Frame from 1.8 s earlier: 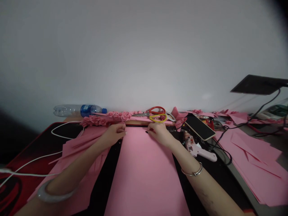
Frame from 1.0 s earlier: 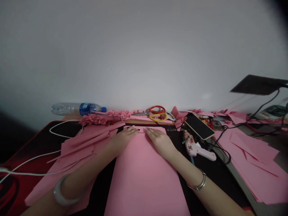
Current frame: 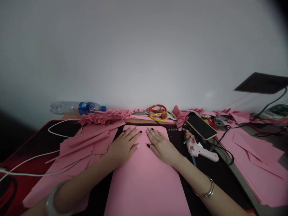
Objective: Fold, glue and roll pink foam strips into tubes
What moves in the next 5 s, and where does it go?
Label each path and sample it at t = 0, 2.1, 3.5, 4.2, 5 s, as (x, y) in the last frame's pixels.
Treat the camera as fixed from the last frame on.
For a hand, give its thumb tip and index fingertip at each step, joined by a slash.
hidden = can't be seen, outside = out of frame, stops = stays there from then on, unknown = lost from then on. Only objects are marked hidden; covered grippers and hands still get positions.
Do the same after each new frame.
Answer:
left hand: (137, 144)/(141, 133) (138, 132)/(140, 137) (133, 147)/(138, 135) (134, 146)/(138, 136) (140, 151)/(143, 136)
right hand: (149, 145)/(146, 132) (155, 133)/(150, 135) (160, 143)/(153, 135) (158, 138)/(152, 134) (154, 151)/(152, 136)

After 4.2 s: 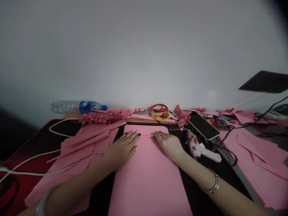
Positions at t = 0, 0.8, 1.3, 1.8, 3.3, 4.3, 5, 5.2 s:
left hand: (135, 146)/(140, 136) (142, 152)/(144, 136) (143, 154)/(146, 136) (141, 149)/(145, 137) (136, 131)/(138, 136) (134, 144)/(140, 137) (132, 134)/(134, 136) (133, 135)/(136, 134)
right hand: (160, 138)/(154, 134) (156, 151)/(154, 136) (156, 150)/(154, 135) (158, 136)/(156, 138) (159, 134)/(155, 136) (153, 146)/(149, 134) (162, 137)/(158, 138) (161, 137)/(157, 137)

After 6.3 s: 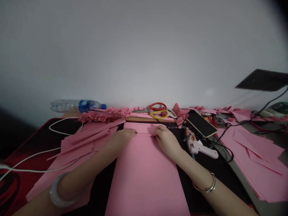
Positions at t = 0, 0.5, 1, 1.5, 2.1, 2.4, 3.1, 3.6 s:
left hand: (130, 137)/(136, 138) (129, 146)/(137, 137) (133, 146)/(138, 138) (130, 142)/(140, 137) (130, 141)/(140, 136) (132, 145)/(140, 136) (127, 138)/(137, 139) (131, 141)/(137, 142)
right hand: (158, 135)/(153, 137) (154, 144)/(149, 134) (149, 151)/(149, 135) (153, 146)/(149, 136) (155, 139)/(150, 135) (156, 136)/(154, 139) (157, 136)/(156, 137) (159, 139)/(156, 141)

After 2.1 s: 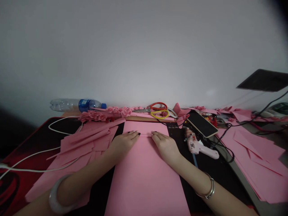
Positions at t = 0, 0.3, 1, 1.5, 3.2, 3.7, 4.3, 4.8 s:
pink foam sheet: (147, 171) (147, 171) (147, 172) (147, 173) (148, 177) (148, 178) stops
left hand: (130, 140)/(141, 136) (133, 145)/(140, 136) (128, 138)/(137, 138) (131, 141)/(137, 142) unknown
right hand: (156, 139)/(151, 135) (156, 136)/(154, 139) (158, 136)/(156, 137) (159, 139)/(157, 141) (159, 144)/(156, 146) (160, 145)/(157, 146) (165, 142)/(160, 144) (168, 148)/(168, 151)

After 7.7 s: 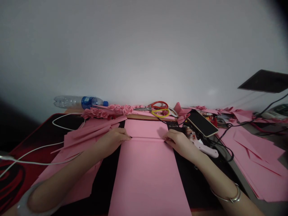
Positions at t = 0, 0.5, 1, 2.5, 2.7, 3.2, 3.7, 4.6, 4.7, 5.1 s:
pink foam sheet: (148, 173) (148, 174) (147, 175) (147, 178) (147, 178) (147, 180) (147, 181) (148, 184) stops
right hand: (168, 139)/(164, 141) (167, 141)/(165, 146) (169, 142)/(167, 146) (173, 152)/(161, 152) (170, 151)/(162, 154) (169, 156)/(162, 160) (167, 156)/(165, 157) (174, 160)/(172, 162) (173, 161)/(171, 161) (172, 161)/(169, 160)

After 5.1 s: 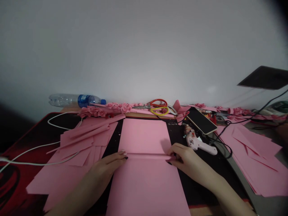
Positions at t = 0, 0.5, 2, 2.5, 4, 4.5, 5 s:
pink foam sheet: (147, 183) (147, 183) (146, 176) stops
left hand: (116, 164)/(128, 161) (117, 167)/(130, 158) (118, 146)/(129, 143) (135, 153)/(139, 142) unknown
right hand: (171, 160)/(168, 158) (172, 160)/(164, 156) (168, 144)/(163, 141) (168, 142)/(162, 139) (169, 140)/(165, 141) (170, 139)/(166, 141) (171, 145)/(163, 140)

